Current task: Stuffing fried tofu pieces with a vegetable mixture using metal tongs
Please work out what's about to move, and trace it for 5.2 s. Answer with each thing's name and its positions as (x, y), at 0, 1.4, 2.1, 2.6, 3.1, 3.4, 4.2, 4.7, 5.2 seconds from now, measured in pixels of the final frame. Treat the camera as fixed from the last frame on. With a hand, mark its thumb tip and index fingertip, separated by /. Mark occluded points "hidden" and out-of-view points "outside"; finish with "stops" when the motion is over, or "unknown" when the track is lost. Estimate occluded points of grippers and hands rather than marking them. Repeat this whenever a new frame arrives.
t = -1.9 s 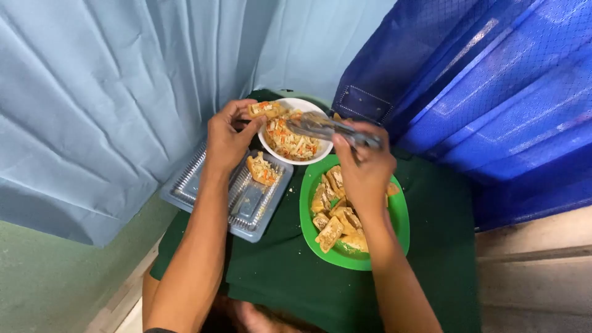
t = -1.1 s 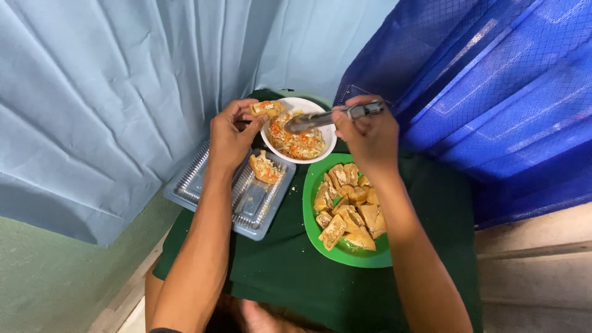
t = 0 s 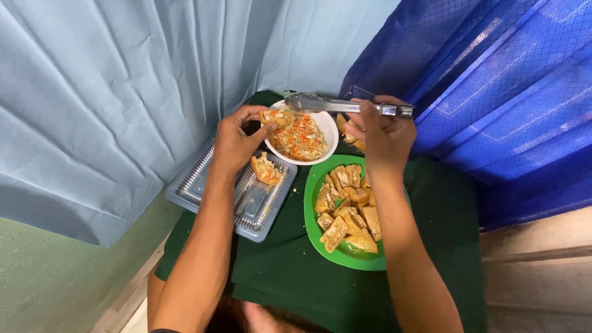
metal tongs: (348, 106) (329, 126) (356, 116) (358, 102) (321, 125) (343, 113) (317, 122) (360, 109) (338, 108)
right hand: (366, 103)/(376, 99) (330, 130)/(332, 134) (372, 112)/(382, 105) (376, 100)/(390, 94) (317, 131)/(326, 118) (339, 115)/(353, 106) (312, 126)/(323, 116) (387, 105)/(393, 101) (352, 104)/(362, 95)

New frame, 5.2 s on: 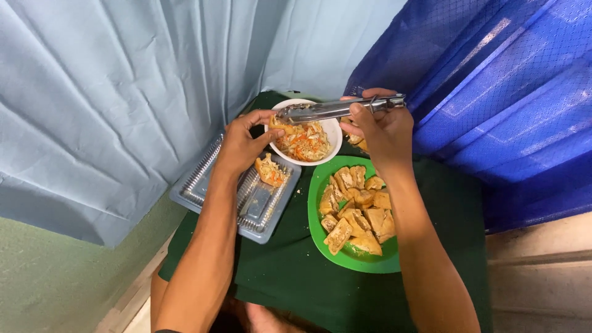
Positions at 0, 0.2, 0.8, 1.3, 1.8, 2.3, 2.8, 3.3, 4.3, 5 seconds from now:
metal tongs: (340, 108) (342, 110) (330, 119) (332, 120) (343, 124) (338, 123) (342, 118) (368, 128) (350, 123) (361, 132)
stuffed fried tofu piece: (284, 124) (284, 125) (283, 125) (283, 125) (278, 113) (278, 114) (280, 120) (279, 114) stops
left hand: (284, 135)/(279, 117) (283, 136)/(279, 117) (285, 134)/(280, 117) (285, 134)/(278, 117) (278, 122)/(271, 104) (279, 123)/(271, 105) (284, 130)/(279, 113) (278, 124)/(270, 107) (272, 120)/(269, 105) (273, 119)/(269, 103)
right hand: (355, 104)/(365, 96) (360, 106)/(370, 97) (354, 112)/(351, 123) (358, 113)/(350, 126) (353, 121)/(367, 116) (345, 121)/(356, 116) (361, 117)/(373, 112) (380, 133)/(398, 129) (358, 115)/(361, 119) (364, 137)/(381, 127)

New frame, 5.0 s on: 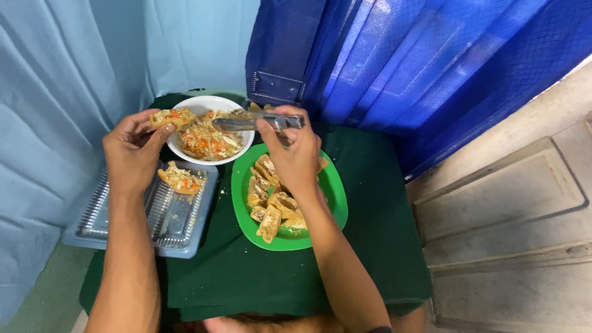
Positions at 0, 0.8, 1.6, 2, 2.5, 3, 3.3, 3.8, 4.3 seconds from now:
metal tongs: (255, 121) (259, 136) (261, 134) (260, 134) (253, 104) (248, 100) (244, 114) (249, 93) (245, 106)
right hand: (260, 126)/(275, 112) (257, 145)/(270, 129) (258, 144)/(271, 126) (259, 142)/(272, 125) (257, 101)/(270, 92) (252, 91)/(260, 87) (251, 103)/(255, 105) (250, 86)/(263, 78) (250, 98)/(260, 88)

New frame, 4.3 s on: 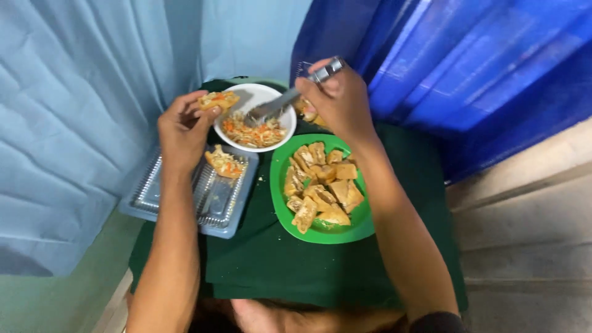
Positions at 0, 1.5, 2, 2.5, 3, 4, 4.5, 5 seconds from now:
metal tongs: (292, 94) (307, 81) (282, 82) (287, 92) (286, 96) (288, 107) (307, 95) (290, 88)
stuffed fried tofu piece: (218, 101) (228, 110) (229, 112) (229, 112) (231, 115) (226, 105) (230, 111) (233, 112)
left hand: (220, 111)/(205, 93) (231, 119)/(221, 99) (234, 121)/(225, 101) (230, 121)/(223, 101) (235, 122)/(227, 105) (227, 113)/(215, 98) (231, 119)/(221, 102) (237, 122)/(228, 105)
right hand: (298, 86)/(309, 77) (321, 71)/(328, 65) (299, 72)/(311, 64) (314, 80)/(315, 86) (305, 84)/(311, 87) (296, 108)/(305, 94) (322, 89)/(330, 80) (308, 81)/(318, 74)

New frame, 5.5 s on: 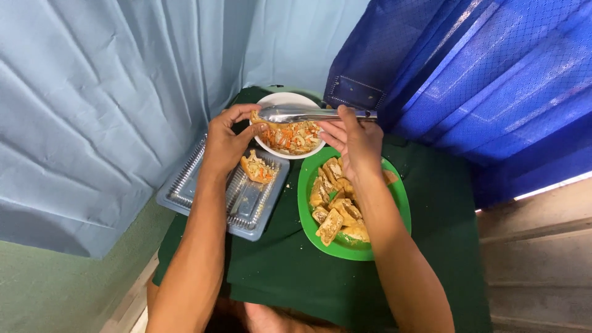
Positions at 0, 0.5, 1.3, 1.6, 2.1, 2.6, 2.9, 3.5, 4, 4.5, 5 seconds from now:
metal tongs: (316, 114) (355, 108) (315, 125) (329, 103) (343, 109) (353, 106) (341, 97) (342, 97) (311, 113) (330, 119) (324, 106)
right hand: (342, 107)/(340, 114) (380, 102)/(383, 108) (328, 112)/(335, 117) (337, 100)/(347, 94) (343, 103)/(358, 96) (358, 103)/(369, 92) (359, 89)/(367, 81) (370, 90)/(371, 90) (336, 107)/(332, 115) (355, 110)/(349, 120) (344, 103)/(354, 98)

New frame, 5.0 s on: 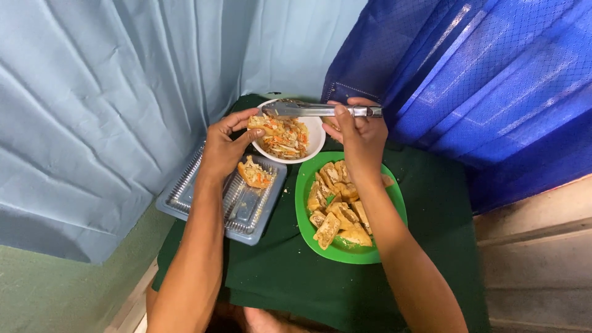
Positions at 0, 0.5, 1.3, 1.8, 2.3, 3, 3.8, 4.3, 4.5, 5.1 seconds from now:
metal tongs: (321, 110) (331, 107) (346, 113) (316, 140) (317, 149) (313, 152) stops
stuffed fried tofu piece: (265, 123) (265, 124) (266, 122) (263, 119) (267, 124) (276, 155) (302, 226) (298, 216) (301, 211) (301, 207)
left hand: (265, 133)/(260, 110) (265, 133)/(259, 112) (265, 132)/(259, 113) (265, 128)/(256, 107) (267, 132)/(259, 113) (274, 167)/(264, 146) (295, 241)/(287, 217) (293, 229)/(284, 207) (296, 225)/(285, 202) (297, 221)/(285, 200)
right hand: (339, 107)/(350, 102) (357, 106)/(365, 102) (371, 114)/(372, 116) (317, 158)/(325, 138) (320, 172)/(327, 147) (355, 203)/(361, 210) (343, 232)/(346, 237) (350, 215)/(352, 220) (357, 199)/(351, 202) (375, 218)/(368, 225)

